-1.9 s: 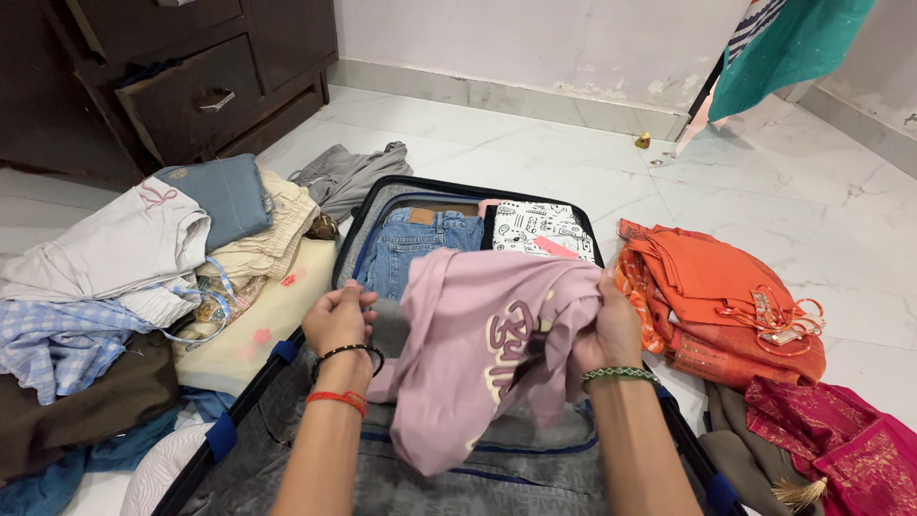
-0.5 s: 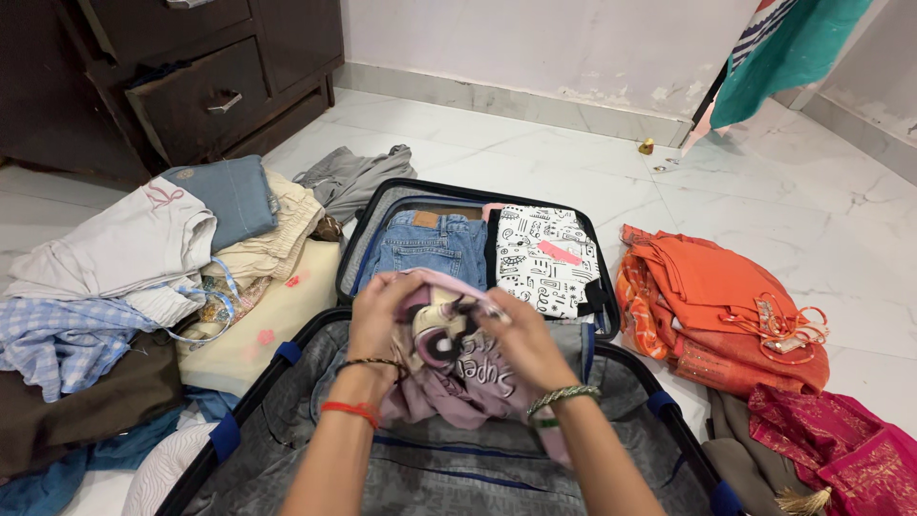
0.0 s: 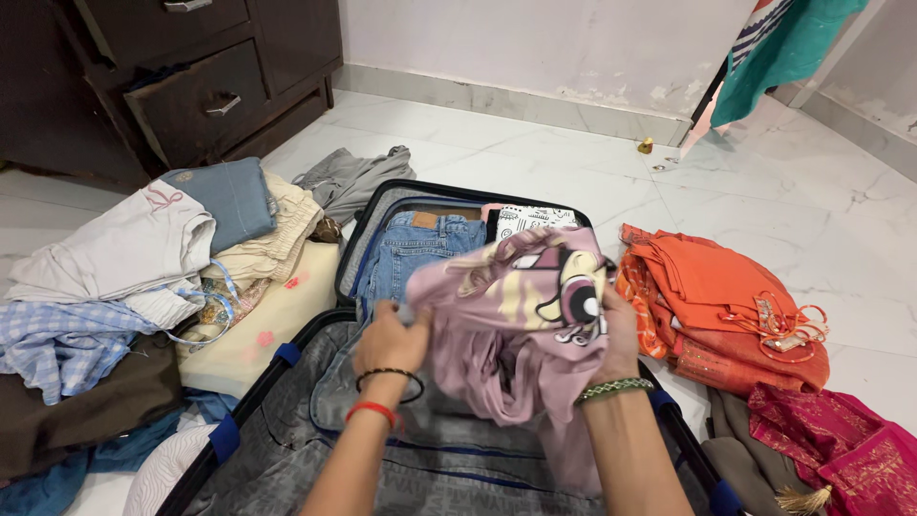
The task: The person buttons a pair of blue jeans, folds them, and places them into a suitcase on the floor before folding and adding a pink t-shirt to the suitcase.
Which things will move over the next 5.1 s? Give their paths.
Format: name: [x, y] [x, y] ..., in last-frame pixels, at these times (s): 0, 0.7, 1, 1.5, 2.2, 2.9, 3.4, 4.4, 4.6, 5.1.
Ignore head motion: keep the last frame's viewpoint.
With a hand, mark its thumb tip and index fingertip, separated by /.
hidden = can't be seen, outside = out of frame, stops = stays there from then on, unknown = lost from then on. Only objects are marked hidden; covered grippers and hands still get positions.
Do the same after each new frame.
pink Buttercup t-shirt: [513, 327] [499, 338] [481, 363] [486, 378] [489, 380] [471, 380] [491, 386] [478, 384] [474, 379] [472, 378]
left hand: [424, 311]/[397, 312] [407, 301]/[430, 298] [408, 293]/[433, 291] [466, 350]/[446, 313] [458, 320]/[474, 318] [399, 297]/[397, 295] [463, 362]/[447, 346] [473, 331]/[480, 320] [447, 305]/[452, 304] [425, 311]/[434, 313]
right hand: [597, 274]/[570, 265] [602, 268]/[578, 263] [558, 295]/[596, 273] [519, 301]/[506, 298] [521, 313]/[533, 292] [464, 353]/[462, 326] [534, 321]/[528, 291] [497, 321]/[544, 278] [488, 292]/[504, 301] [527, 294]/[514, 287]

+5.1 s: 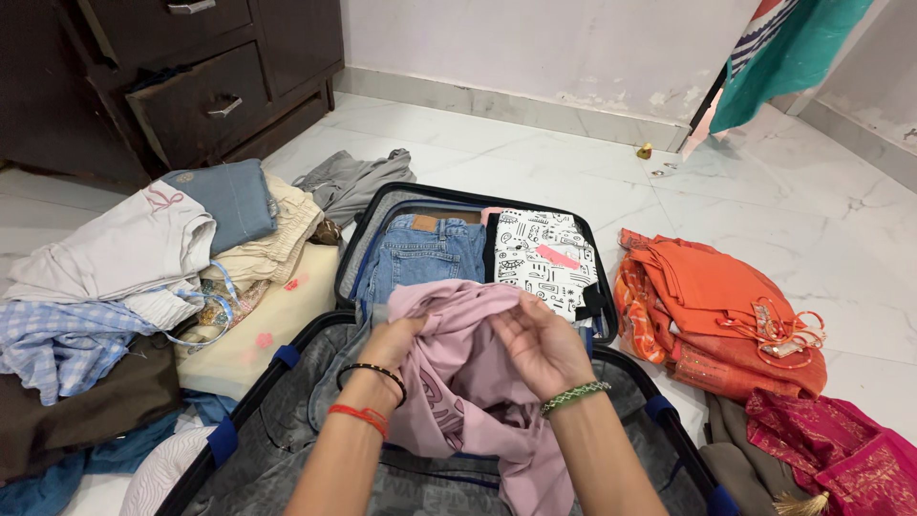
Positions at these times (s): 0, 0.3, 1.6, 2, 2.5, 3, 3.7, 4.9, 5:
pink Buttercup t-shirt: [473, 380] [477, 379] [473, 379] [475, 371] [475, 370] [494, 367] [497, 346] [453, 351] [454, 349]
left hand: [426, 312]/[434, 315] [436, 307]/[450, 307] [460, 312]/[463, 295] [440, 315]/[436, 301] [443, 305]/[451, 296] [409, 301]/[392, 286] [519, 350]/[483, 330] [412, 280]/[394, 277] [392, 268]/[372, 254]
right hand: [529, 296]/[515, 290] [523, 300]/[500, 297] [489, 313]/[509, 251] [539, 281]/[546, 283] [517, 317]/[497, 306] [622, 279]/[596, 270] [575, 273]/[564, 252] [447, 371]/[472, 380] [463, 324]/[481, 330]

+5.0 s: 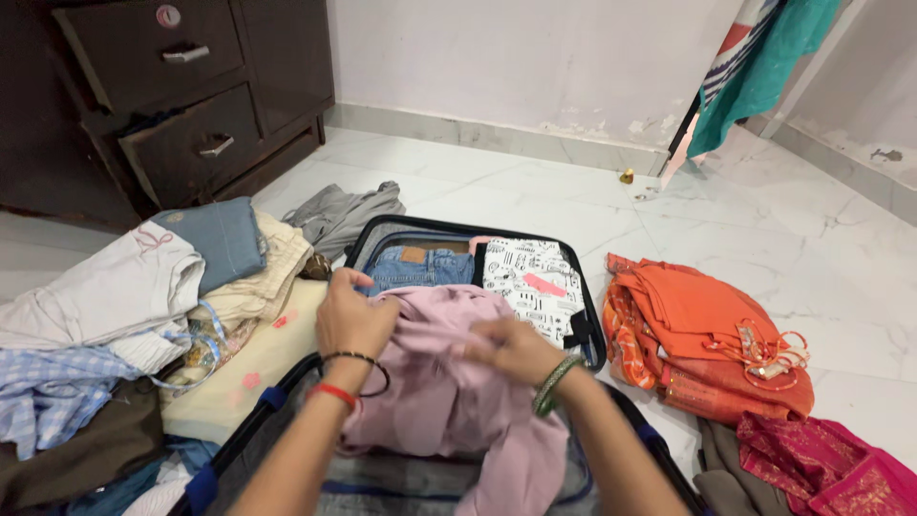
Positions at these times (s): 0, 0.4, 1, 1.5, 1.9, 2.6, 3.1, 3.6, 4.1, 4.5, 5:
pink Buttercup t-shirt: [447, 380] [459, 301] [478, 241] [472, 136] [473, 200] [402, 201] [416, 190] [438, 202] [485, 176] [468, 187] [476, 212]
left hand: [385, 301]/[365, 287] [424, 202]/[442, 216] [366, 44]/[365, 10] outside outside outside outside outside outside/[308, 8] outside [336, 58]/[321, 50]
right hand: [455, 354]/[473, 359] [530, 114]/[525, 136] [579, 108]/[590, 83] [594, 61]/[582, 40] [593, 76]/[600, 62] [469, 105]/[466, 128] [455, 103]/[451, 124] [547, 107]/[542, 88] outside [638, 78]/[662, 58] [637, 77]/[644, 70]

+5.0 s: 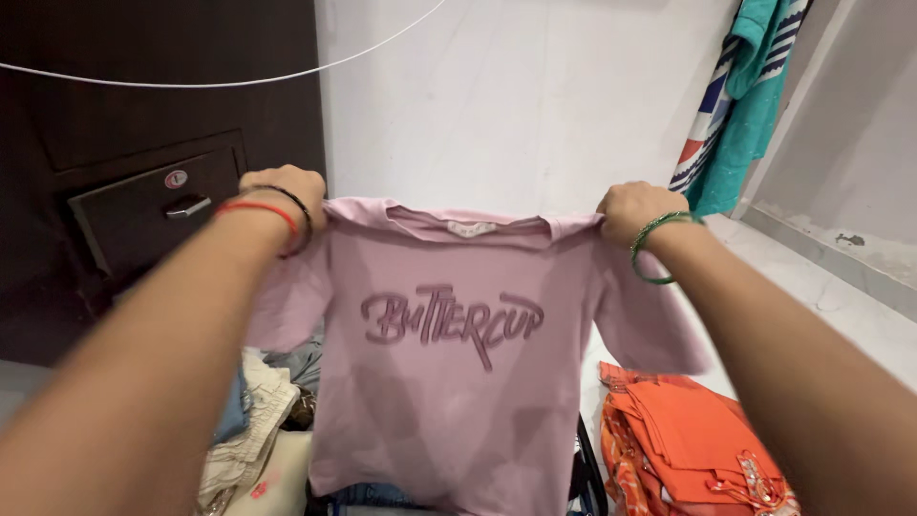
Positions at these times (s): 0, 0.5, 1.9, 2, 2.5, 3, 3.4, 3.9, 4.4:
pink Buttercup t-shirt: [456, 358] [454, 252] [445, 514] [445, 514] [445, 492] [447, 464] [450, 455] stops
left hand: [321, 223]/[308, 213] [349, 162]/[357, 147] outside outside [351, 394]/[348, 381] [357, 378]/[357, 361] [343, 345]/[334, 346] [337, 352]/[334, 348] [340, 345]/[337, 340]
right hand: [600, 231]/[606, 222] [608, 200]/[592, 174] outside outside [547, 390]/[548, 383] [530, 345]/[532, 349] [556, 349]/[574, 343] [554, 324]/[545, 330] [549, 370]/[577, 372]

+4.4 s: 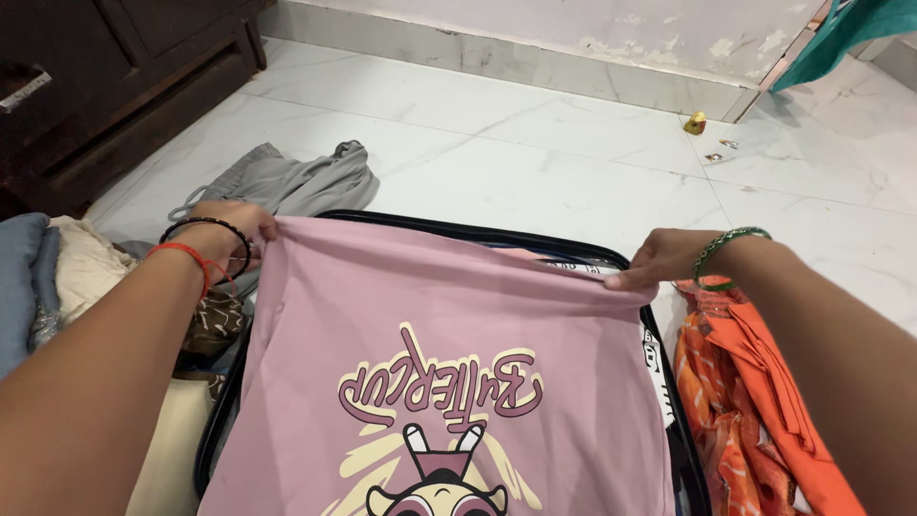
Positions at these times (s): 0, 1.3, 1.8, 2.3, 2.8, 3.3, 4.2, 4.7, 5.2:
pink Buttercup t-shirt: [444, 409] [445, 418] [444, 439] [439, 489] [428, 511] [426, 495] outside outside outside
left hand: [272, 232]/[267, 224] [370, 291]/[355, 256] [316, 327]/[317, 281] [360, 467]/[371, 406] outside outside outside outside outside
right hand: [613, 294]/[652, 296] [493, 298]/[503, 255] [543, 315]/[556, 274] [522, 452]/[524, 377] outside/[664, 499] outside outside outside outside

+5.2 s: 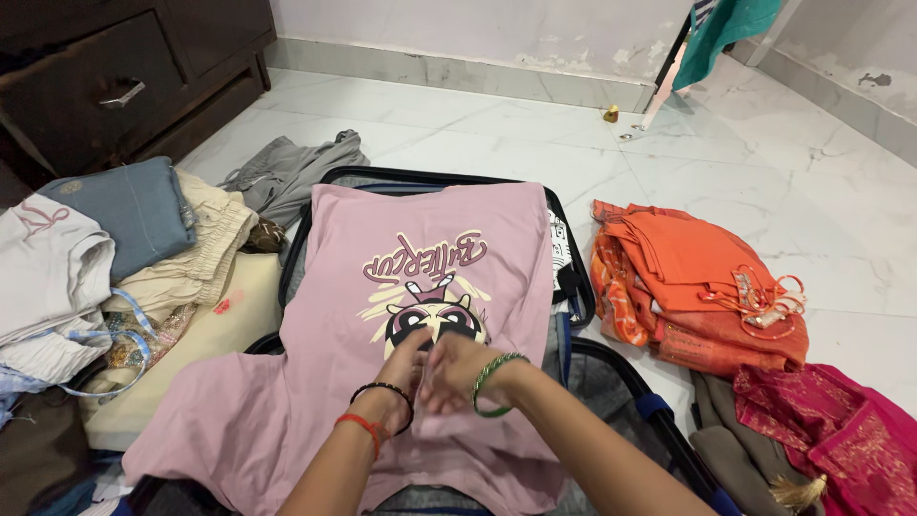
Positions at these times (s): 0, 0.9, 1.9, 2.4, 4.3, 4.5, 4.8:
left hand: [432, 332]/[439, 361] [450, 382]/[429, 376] [450, 414]/[419, 416] [459, 351]/[453, 332] unknown
right hand: [431, 388]/[431, 371] [531, 465]/[526, 451] [469, 353]/[477, 349] [506, 314]/[507, 309] [495, 213]/[491, 209] [502, 226]/[500, 217] [506, 260]/[518, 255]

